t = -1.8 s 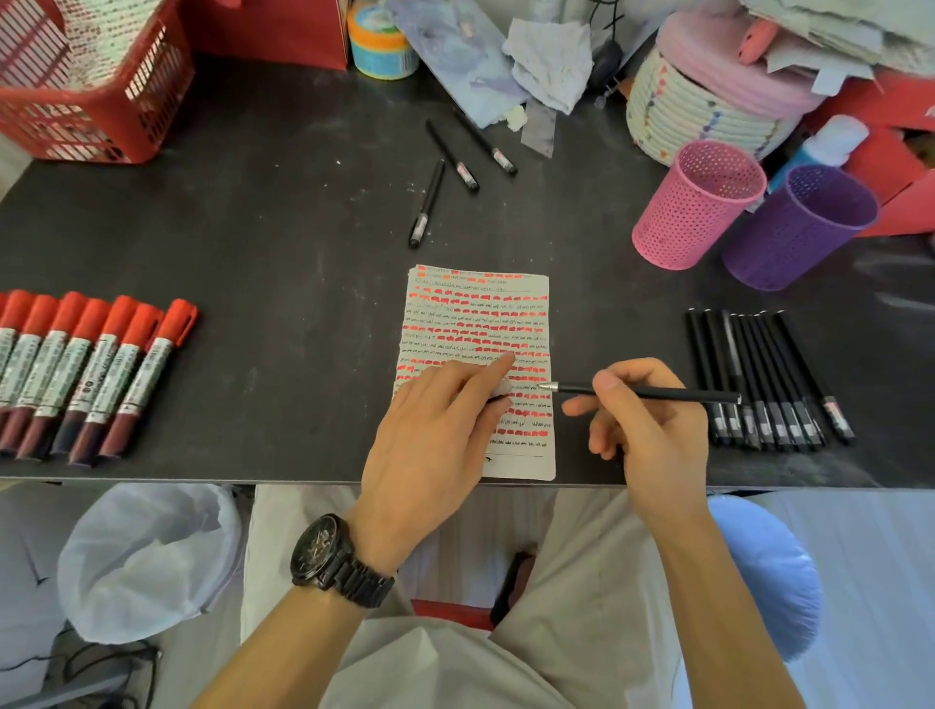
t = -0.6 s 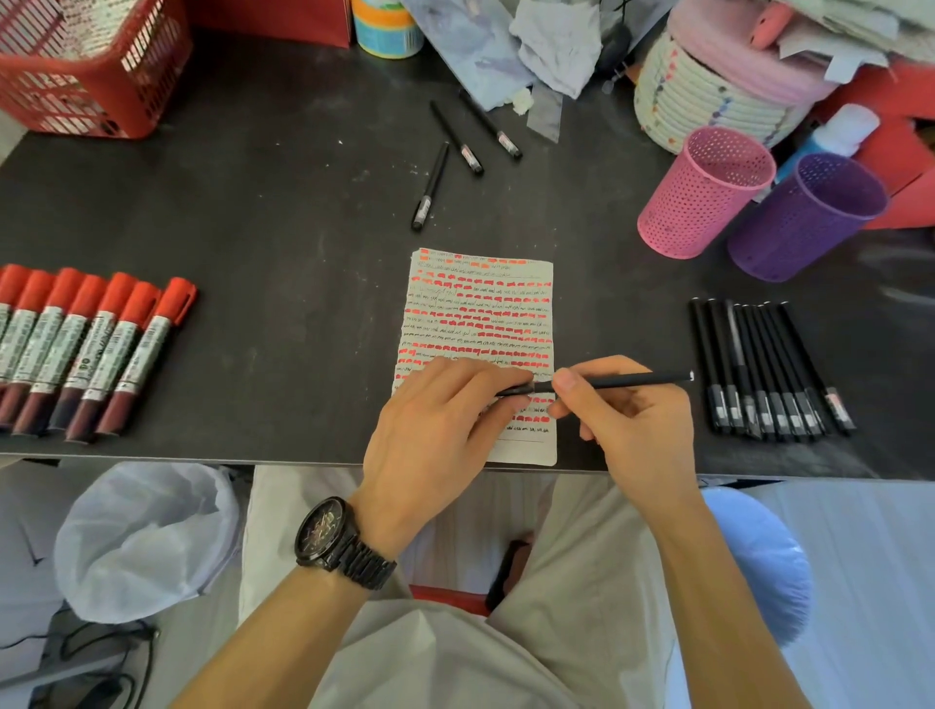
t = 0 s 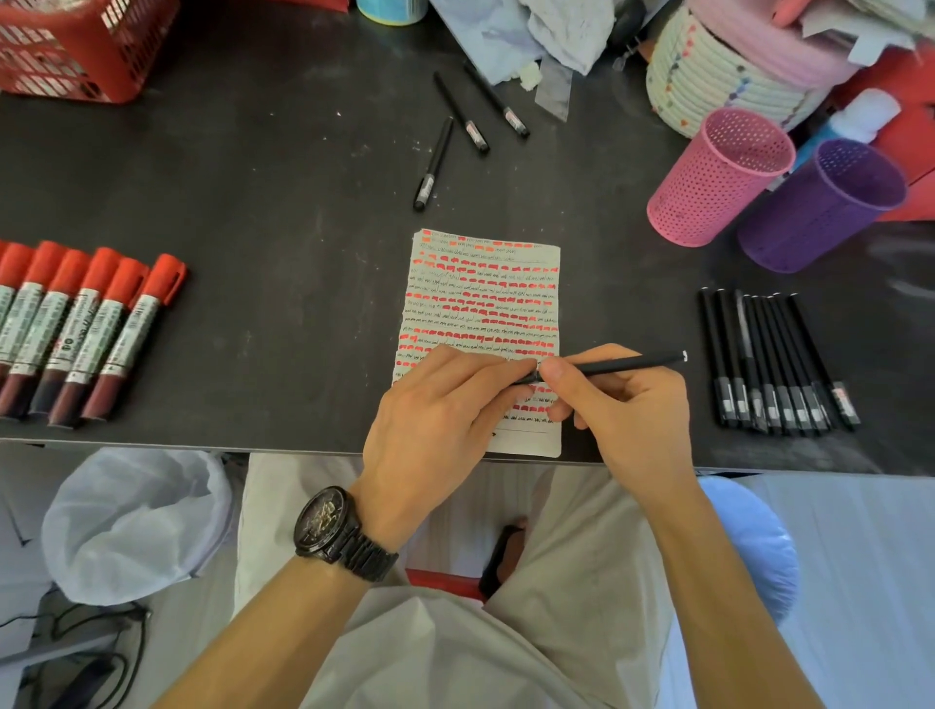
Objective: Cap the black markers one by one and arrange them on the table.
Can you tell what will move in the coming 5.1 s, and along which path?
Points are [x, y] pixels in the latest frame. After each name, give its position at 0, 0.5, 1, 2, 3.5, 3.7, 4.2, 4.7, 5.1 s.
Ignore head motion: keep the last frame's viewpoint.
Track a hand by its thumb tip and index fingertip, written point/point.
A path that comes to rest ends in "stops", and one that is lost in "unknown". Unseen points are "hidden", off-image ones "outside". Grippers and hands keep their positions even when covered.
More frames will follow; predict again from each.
black marker pen: [599, 367] [601, 352] [704, 331] [708, 331] [717, 347] stops
black marker pen: [432, 165] [432, 165] [432, 165] [432, 165] [432, 133] [470, 161] [578, 384] [748, 372] [674, 380]
left hand: [514, 381]/[520, 354] [525, 381]/[521, 339] [512, 385]/[505, 356] [515, 384]/[504, 353] [410, 153]/[395, 165] [438, 183]/[443, 190] [532, 407]/[515, 411] [486, 393]/[488, 423] [556, 432]/[501, 380]
right hand: [550, 356]/[548, 368] [561, 337]/[552, 352] [669, 328]/[684, 340] [677, 345]/[698, 334] [563, 347]/[558, 308] [598, 332]/[599, 296] [543, 372]/[514, 402] [725, 335]/[708, 362] [602, 334]/[618, 380]

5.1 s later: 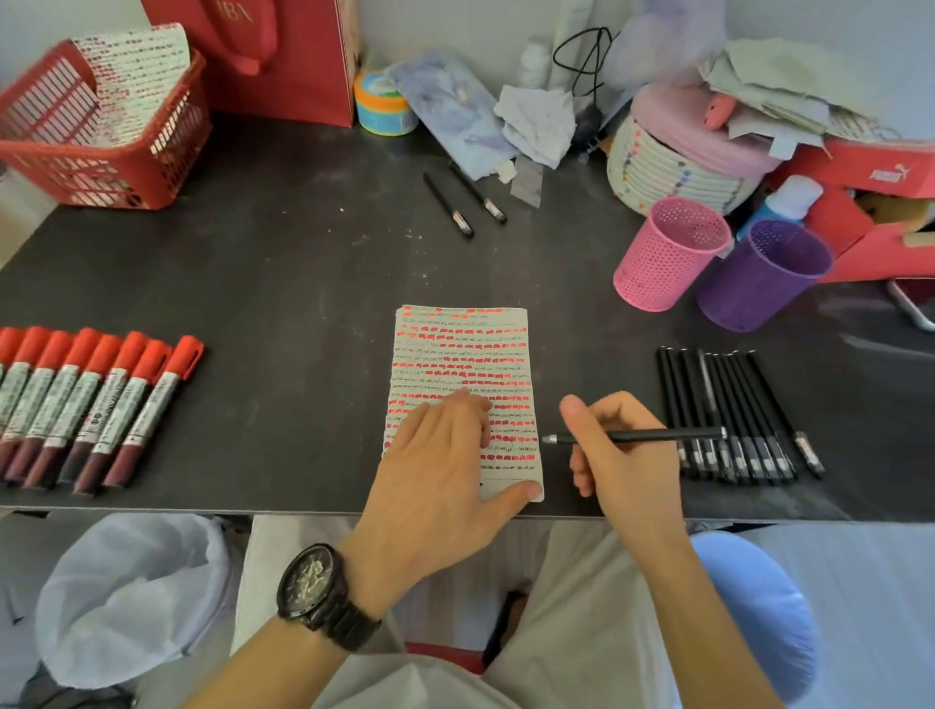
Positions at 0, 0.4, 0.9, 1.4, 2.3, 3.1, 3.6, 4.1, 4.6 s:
black marker pen: [634, 436] [625, 443] [622, 443] [621, 439] [597, 419] [535, 433] [637, 414] [655, 394] [660, 399]
paper with red and black marks: [463, 399] [463, 399] [463, 399] [463, 399] [463, 399] [463, 399] [454, 382] [448, 381] [456, 393]
left hand: [533, 487]/[483, 439] [540, 485]/[483, 439] [540, 487]/[483, 441] [541, 488]/[484, 438] [480, 422]/[478, 406] [493, 449]/[493, 420] [475, 432]/[477, 409] [480, 447]/[478, 405] [480, 458]/[487, 409]
right hand: [569, 395]/[586, 436] [567, 420]/[586, 458] [566, 423]/[587, 458] [568, 420]/[588, 454] [590, 412]/[581, 414] [523, 429]/[515, 428] [596, 406]/[587, 412] [649, 403]/[665, 393] [639, 414]/[657, 393]

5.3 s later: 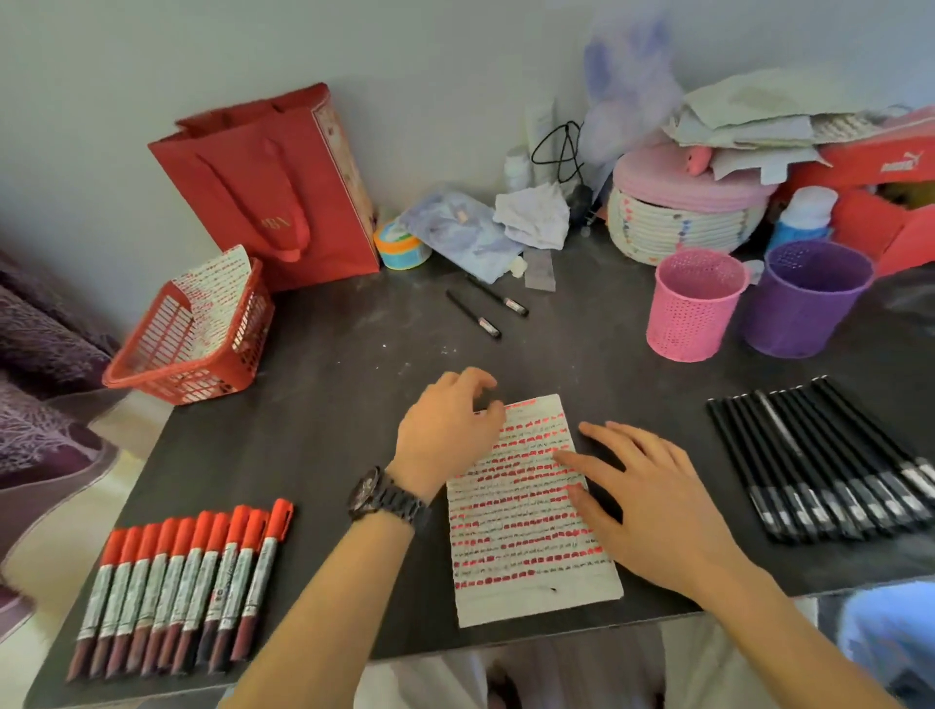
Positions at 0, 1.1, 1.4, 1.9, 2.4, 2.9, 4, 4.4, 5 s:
black marker pen: [473, 314] [589, 481] [592, 519] [652, 502] [652, 509] [651, 511] [630, 513] [617, 516] [579, 539]
left hand: [501, 404]/[497, 384] [563, 506]/[577, 515] [564, 564]/[565, 615] [596, 598]/[530, 516] [596, 587]/[523, 528] [594, 583]/[522, 520] [475, 530]/[475, 479] [516, 549]/[504, 515] [548, 567]/[527, 504]
right hand: [574, 486]/[558, 453] [577, 485]/[558, 479] [561, 505]/[555, 548] [597, 484]/[607, 518] [590, 500]/[622, 534] [596, 501]/[623, 532] [612, 498]/[613, 508] [607, 501]/[606, 513] [543, 546]/[544, 532]

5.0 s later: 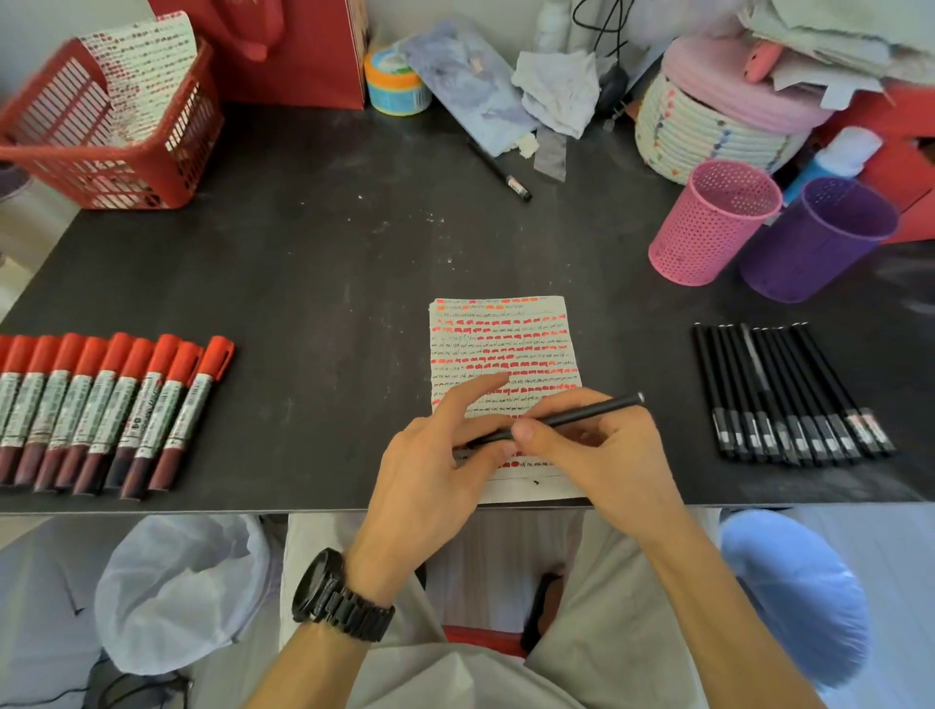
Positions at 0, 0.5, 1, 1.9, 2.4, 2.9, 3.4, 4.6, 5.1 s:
black marker pen: [555, 421] [682, 360] [680, 371] [700, 370] stops
black marker pen: [500, 170] [500, 170] [500, 170] [500, 170] [500, 170] [490, 179] [438, 217] [737, 420] [679, 413]
left hand: [514, 443]/[512, 378] [507, 438]/[505, 403] [519, 436]/[513, 406] [521, 344]/[512, 325] [520, 207]/[522, 176] [525, 206]/[508, 191] [423, 230]/[418, 221] [561, 441]/[507, 437] [581, 465]/[526, 417]
right hand: [520, 420]/[522, 408] [652, 363]/[656, 364] [657, 382]/[685, 360] [559, 401]/[560, 365] [562, 387]/[551, 361] [555, 392]/[551, 363] [560, 383]/[553, 358] [681, 392]/[669, 393] [591, 385]/[616, 427]

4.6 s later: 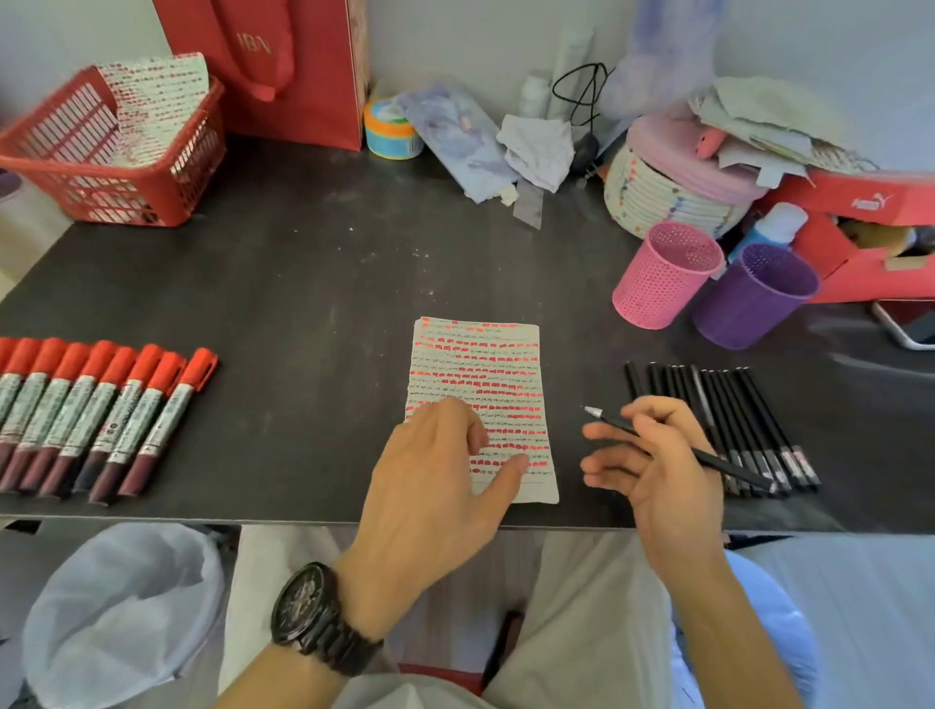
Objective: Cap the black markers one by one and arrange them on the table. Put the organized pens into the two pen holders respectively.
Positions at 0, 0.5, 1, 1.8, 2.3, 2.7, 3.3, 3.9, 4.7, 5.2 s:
black marker pen: [679, 449] [631, 442] [608, 450] [606, 447] [637, 439] [643, 426] [591, 416] [559, 424] [601, 407] [602, 417]
left hand: [524, 463]/[474, 456] [542, 487]/[494, 441] [542, 489]/[491, 444] [542, 489]/[492, 442] [518, 475]/[494, 443] [421, 433]/[450, 406] [470, 425]/[462, 379] [488, 441]/[493, 413] [506, 456]/[496, 415] [462, 438]/[454, 412]
right hand: [631, 422]/[620, 422] [553, 413]/[575, 453] [536, 432]/[560, 464] [540, 434]/[563, 466] [562, 407]/[578, 447] [584, 380]/[574, 413] [582, 399]/[570, 412] [570, 407]/[559, 416] [580, 392]/[566, 421] [581, 405]/[614, 398]

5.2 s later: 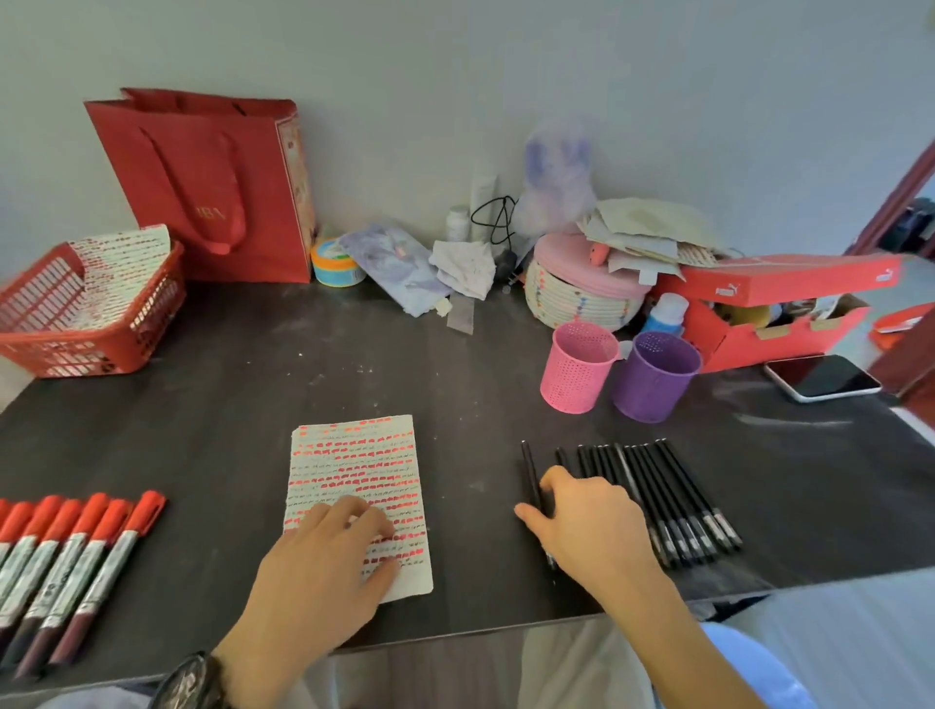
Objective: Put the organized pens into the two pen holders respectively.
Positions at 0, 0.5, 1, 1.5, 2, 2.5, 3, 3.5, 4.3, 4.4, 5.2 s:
bunch of black pens: [660, 497] [660, 497] [638, 506] [579, 503] [549, 467] [654, 411] [619, 439] [675, 290] [593, 335] [587, 335] hidden
bunch of black pens: hidden hidden [572, 507] [509, 498] [497, 492] [485, 405] [493, 425] [553, 276] [572, 335] [568, 335] hidden
left hand: [402, 547]/[395, 521] [570, 482]/[512, 478] [614, 489]/[536, 474] [539, 482]/[498, 471] [523, 474]/[496, 458] [520, 393]/[498, 412] [523, 404]/[509, 432] [550, 222]/[568, 257] [576, 283]/[602, 296] [570, 283]/[596, 294] [70, 499]/[73, 488]
right hand: [515, 496]/[546, 485] [688, 457]/[743, 466] [612, 469]/[664, 479] [541, 477]/[606, 463] [542, 489]/[563, 467] [602, 384]/[614, 404] [593, 402]/[592, 436] [694, 244]/[669, 260] [620, 281]/[599, 279] [622, 283]/[602, 279] [279, 527]/[278, 500]

